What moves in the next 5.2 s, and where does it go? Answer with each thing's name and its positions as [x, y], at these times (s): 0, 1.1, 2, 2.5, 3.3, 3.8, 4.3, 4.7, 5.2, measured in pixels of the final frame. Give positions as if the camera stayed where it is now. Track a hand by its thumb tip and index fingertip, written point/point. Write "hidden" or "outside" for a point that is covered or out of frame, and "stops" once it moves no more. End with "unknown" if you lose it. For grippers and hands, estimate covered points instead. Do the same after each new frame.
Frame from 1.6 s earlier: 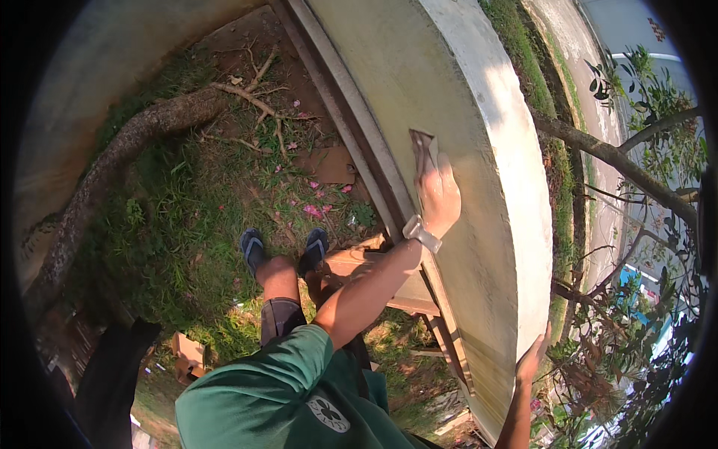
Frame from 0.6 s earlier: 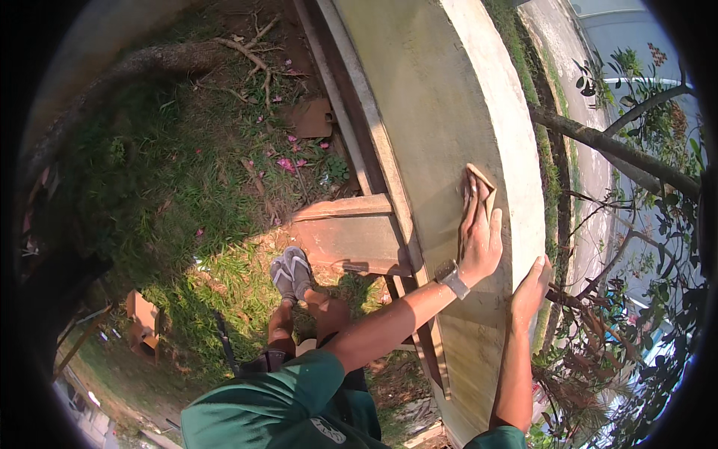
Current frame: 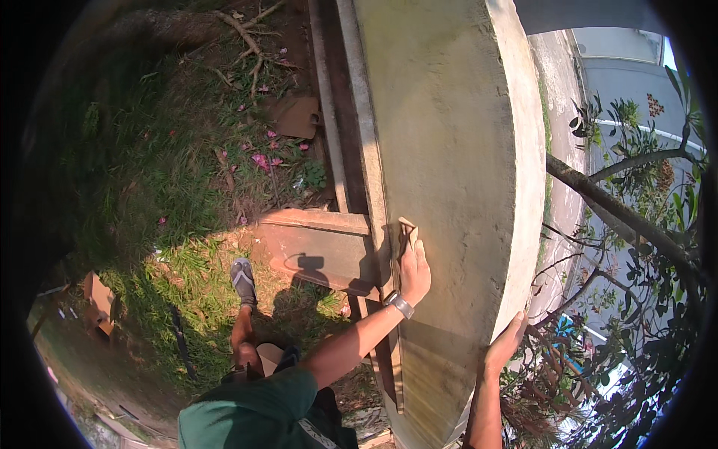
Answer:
folded sheet of sandpaper: [408, 236] [422, 3] [441, 11] outside outside outside outside outside outside
left hand: [420, 239]/[414, 223] [433, 39]/[424, 33] [457, 10]/outside outside outside outside outside outside outside
right hand: [522, 315]/[520, 307] [516, 320]/[510, 313] [541, 47]/[553, 58] [528, 44]/[534, 66] [529, 51]/[541, 76] [524, 37]/[536, 61] [517, 30]/[528, 54] [520, 44]/[531, 66] [521, 48]/[529, 74]

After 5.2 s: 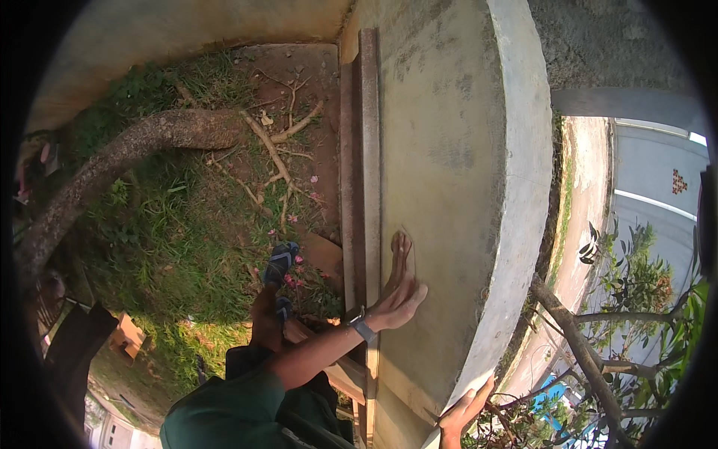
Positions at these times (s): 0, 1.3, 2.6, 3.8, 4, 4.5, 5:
folded sheet of sandpaper: [404, 249] [484, 159] [410, 86] [439, 140] [411, 374] [401, 177] [402, 268]
left hand: [426, 273]/[405, 225] [532, 271]/[493, 164] [437, 148]/[415, 108] [455, 222]/[443, 169] [437, 401]/[430, 357] [412, 214]/[411, 187] [419, 295]/[410, 258]
right hand: [475, 390]/[490, 371] [473, 386]/[487, 366] [478, 389]/[492, 371] [480, 383]/[492, 361] [487, 386]/[497, 359] [486, 382]/[499, 356] [451, 428]/[467, 413]

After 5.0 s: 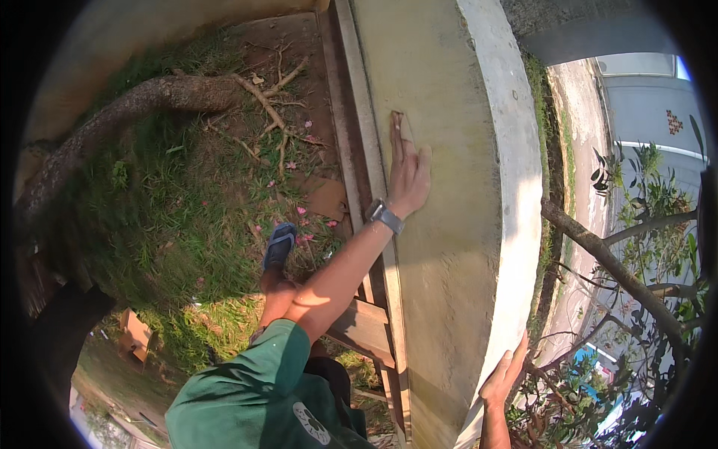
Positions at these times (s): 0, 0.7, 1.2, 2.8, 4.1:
folded sheet of sandpaper: [401, 129] [439, 204] [448, 336] [419, 409] [418, 424]
left hand: [424, 148]/[407, 127] [462, 247]/[444, 198] [474, 365]/[453, 314] [430, 417]/[428, 408] [431, 425]/[427, 412]
right hand: [512, 349]/[526, 330] [451, 432]/[490, 411] [447, 431]/[483, 415] [456, 437]/[483, 424] outside

